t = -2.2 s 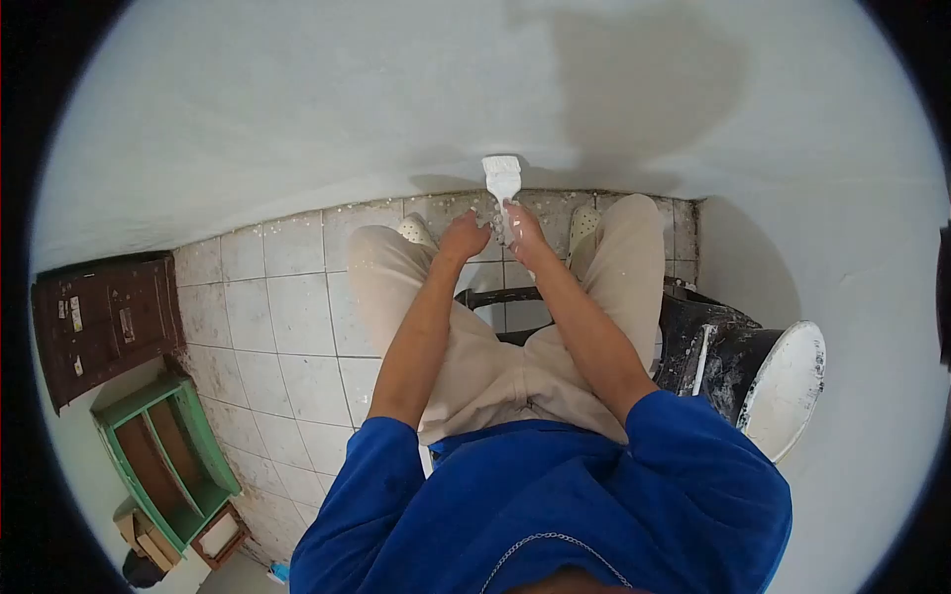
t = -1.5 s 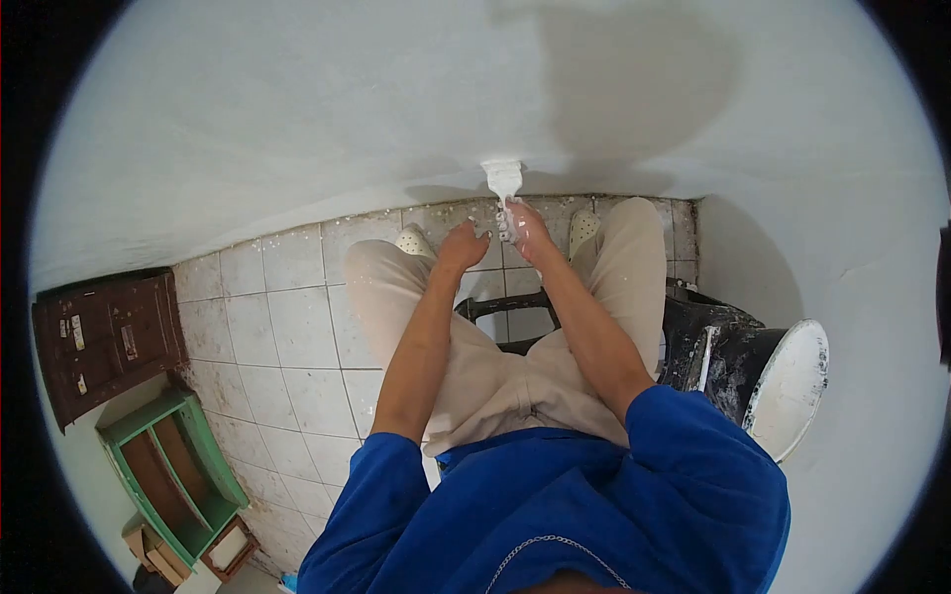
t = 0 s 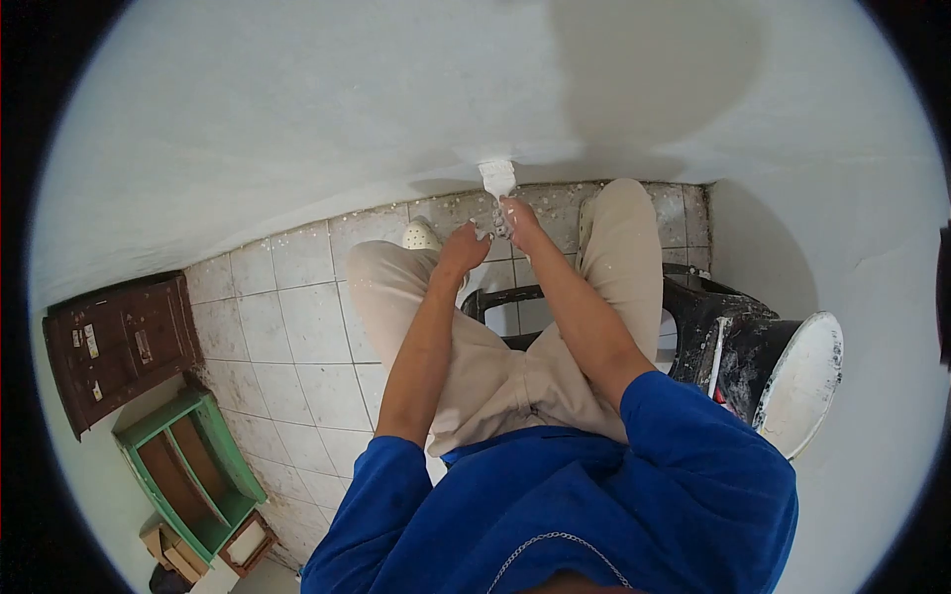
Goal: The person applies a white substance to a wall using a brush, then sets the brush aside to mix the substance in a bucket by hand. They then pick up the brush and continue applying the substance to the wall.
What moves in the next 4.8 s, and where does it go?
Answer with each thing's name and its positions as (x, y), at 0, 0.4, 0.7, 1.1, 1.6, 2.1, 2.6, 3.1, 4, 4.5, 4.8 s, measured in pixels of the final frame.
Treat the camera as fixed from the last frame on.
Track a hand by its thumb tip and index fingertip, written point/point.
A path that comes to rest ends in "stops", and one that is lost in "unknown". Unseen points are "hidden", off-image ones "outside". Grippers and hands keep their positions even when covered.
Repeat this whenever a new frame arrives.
white paint-covered brush: (498, 183) (467, 176) (471, 189) (483, 194) (472, 179) (476, 190) (483, 188) (486, 174) (575, 190) (555, 179) (559, 184)
left hand: (489, 238)/(471, 227) (465, 249)/(447, 237) (465, 245)/(447, 234) (474, 235)/(456, 224) (471, 223)/(456, 222) (471, 240)/(465, 231) (488, 232)/(480, 225) (488, 225)/(482, 211) (636, 421)/(649, 411) (654, 424)/(669, 398) (657, 427)/(662, 397)
right hand: (500, 198)/(496, 202) (470, 193)/(469, 198) (474, 207)/(471, 212) (484, 206)/(478, 212) (473, 194)/(471, 199) (481, 206)/(476, 211) (485, 202)/(481, 211) (491, 188)/(486, 191) (581, 208)/(567, 216) (563, 196)/(558, 204) (560, 194)/(555, 204)

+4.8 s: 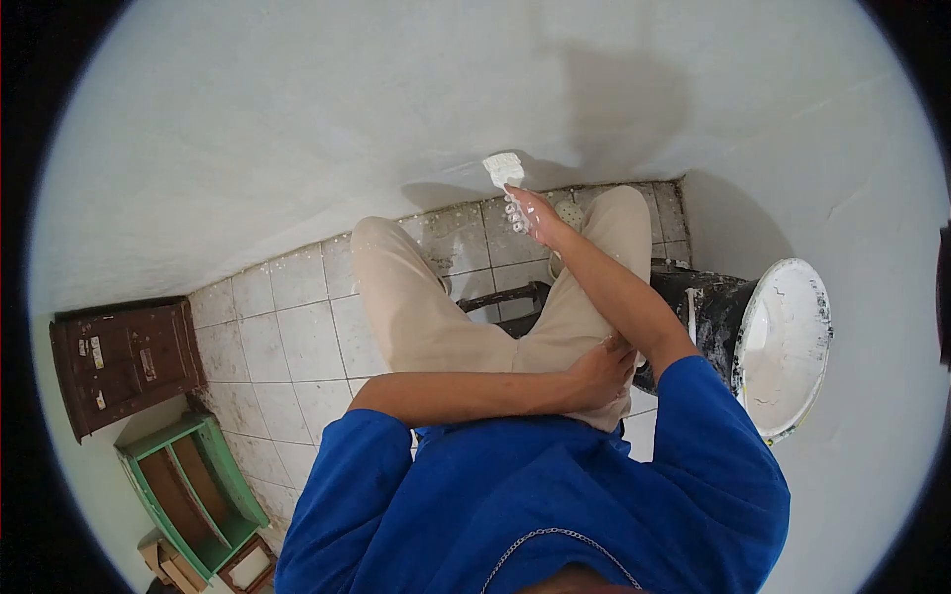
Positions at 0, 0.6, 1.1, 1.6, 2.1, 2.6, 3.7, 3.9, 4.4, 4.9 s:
white paint-covered brush: (507, 175) (504, 174) (523, 166) (525, 180) (524, 175) (503, 182) (492, 171) (501, 184) (492, 177) (492, 161)
left hand: (625, 395)/(628, 365) (607, 398)/(617, 356) (604, 402)/(607, 353) (587, 402)/(603, 375) (393, 368)/(414, 359) (374, 286)/(357, 265) (472, 221)/(459, 213) (476, 222)/(463, 214) (480, 218)/(469, 212) (480, 228)/(469, 219)
right hand: (508, 184)/(506, 195) (506, 183)/(504, 195) (526, 178)/(525, 190) (529, 192)/(525, 202) (524, 185)/(521, 194) (506, 192)/(502, 204) (500, 184)/(493, 192) (504, 192)/(499, 201) (493, 187)/(492, 197) (495, 176)/(494, 187)

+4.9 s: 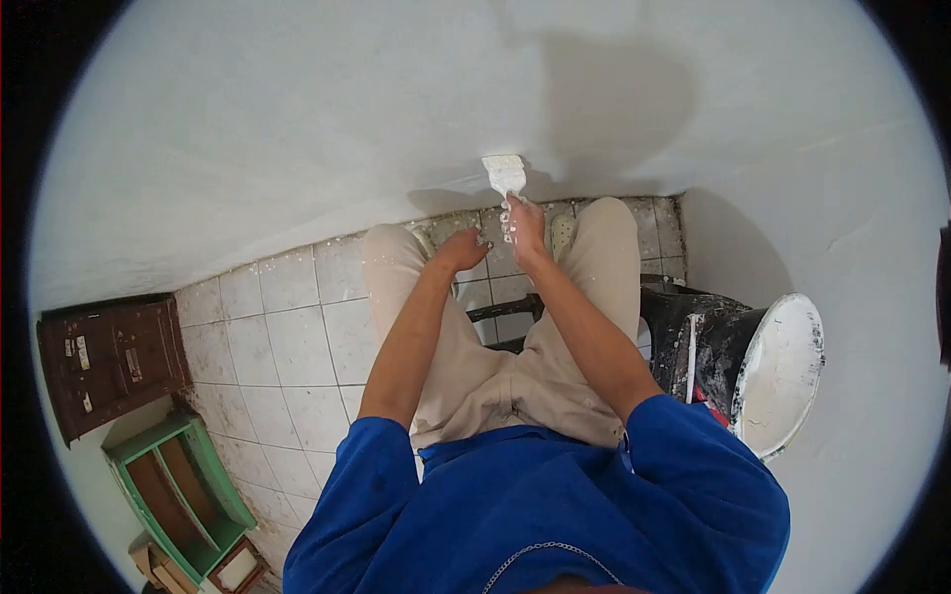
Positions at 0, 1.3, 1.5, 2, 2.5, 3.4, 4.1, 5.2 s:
white paint-covered brush: (507, 180) (528, 176) (515, 197) (472, 200) (476, 201) (487, 211) (471, 183) (473, 182)
left hand: (489, 247)/(476, 236) (491, 248)/(478, 235) (486, 246)/(474, 235) (469, 242)/(459, 235) stops
right hand: (509, 196)/(507, 207) (531, 193)/(529, 205) (521, 206)/(519, 217) (474, 210)/(474, 221) (475, 209)/(473, 218) (485, 219)/(485, 230) (477, 202)/(476, 216) (479, 198)/(476, 212)

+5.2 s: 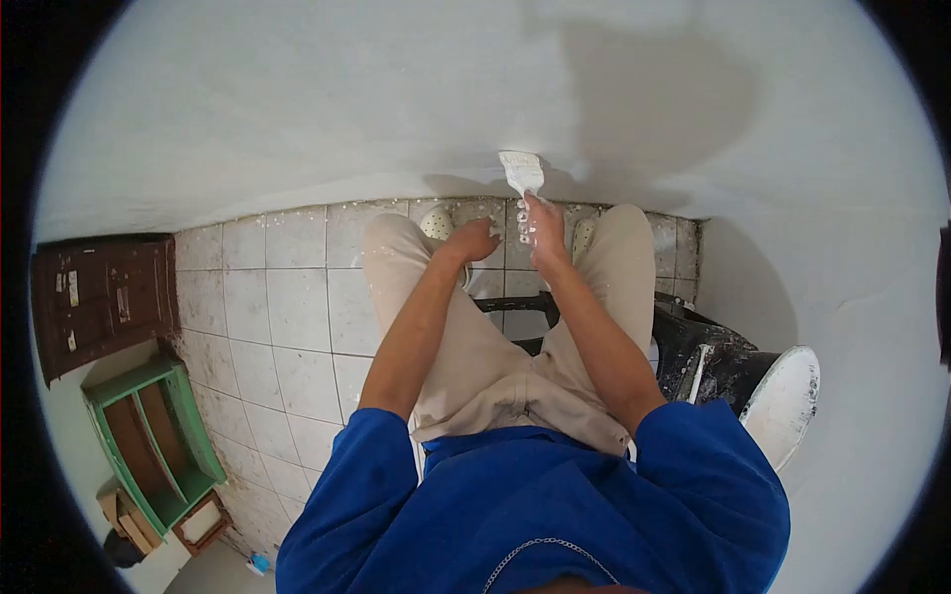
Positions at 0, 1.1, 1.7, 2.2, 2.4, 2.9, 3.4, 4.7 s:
white paint-covered brush: (525, 177) (425, 201) (407, 172) (586, 210) (597, 210) (590, 206) (584, 206) (583, 209)
left hand: (497, 237)/(490, 228) (379, 208)/(384, 212) (391, 200)/(397, 203) (467, 194)/(466, 196) (527, 207)/(520, 204) (557, 219)/(549, 212) (556, 222)/(548, 215) (557, 229)/(547, 223)
right hand: (528, 195)/(522, 208) (428, 215)/(426, 223) (413, 184)/(412, 197) (600, 223)/(591, 229) (607, 224)/(599, 227) (601, 220)/(594, 224) (580, 228)/(581, 231) (586, 222)/(583, 231)

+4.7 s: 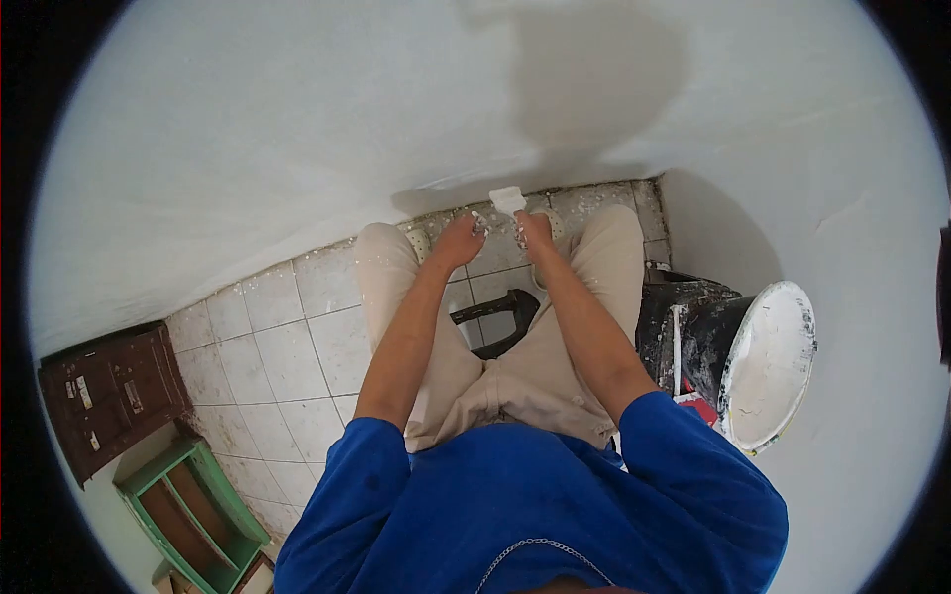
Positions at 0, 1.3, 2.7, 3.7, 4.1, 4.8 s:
white paint-covered brush: (510, 203) (501, 204) (515, 190) (535, 188) (535, 167) (442, 212)
left hand: (484, 231)/(475, 227) (478, 234)/(468, 228) (478, 237)/(469, 231) (483, 238)/(473, 226) (476, 232)/(465, 228) (426, 236)/(415, 230)
right hand: (517, 215)/(516, 225) (506, 214)/(507, 223) (516, 201)/(517, 210) (538, 197)/(541, 207) (539, 178)/(539, 186) (450, 224)/(453, 232)

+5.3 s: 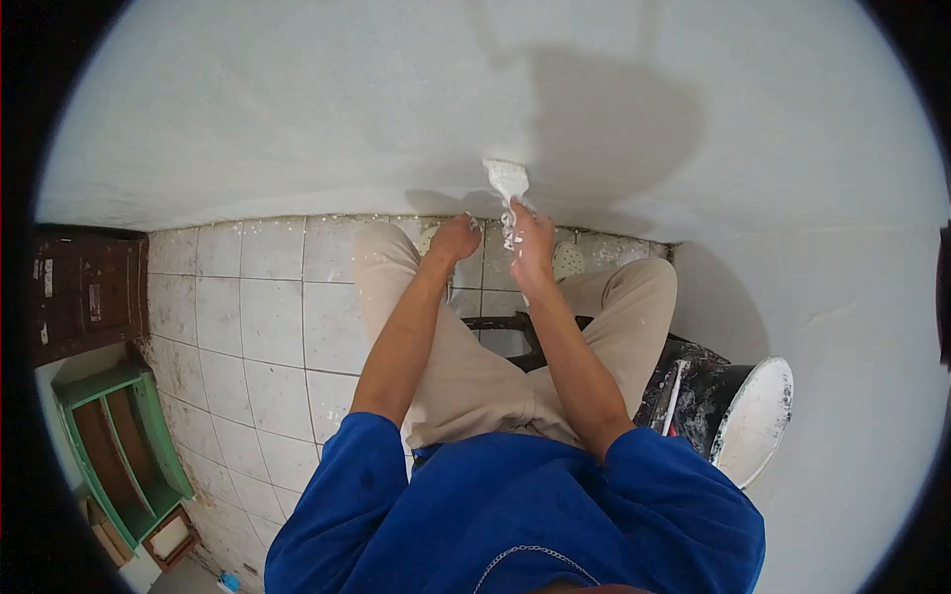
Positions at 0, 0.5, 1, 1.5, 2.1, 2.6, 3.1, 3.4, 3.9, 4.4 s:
white paint-covered brush: (510, 183) (495, 219) (475, 177) (577, 228) (547, 210) (580, 217) (537, 209) (553, 197) (598, 239) (601, 209)
left hand: (478, 230)/(465, 222) (462, 244)/(453, 237) (454, 227)/(445, 222) (491, 237)/(480, 226) (524, 244)/(511, 235) (516, 253)/(506, 242) (515, 245)/(504, 235) (514, 245)/(504, 237) (537, 261)/(528, 250) (527, 255)/(517, 243)
right hand: (514, 200)/(509, 209) (499, 233)/(496, 245) (481, 190)/(478, 201) (585, 248)/(582, 255) (549, 223)/(544, 229) (586, 238)/(577, 241) (540, 221)/(536, 229) (555, 220)/(548, 224) (603, 252)/(599, 254) (605, 222)/(600, 224)

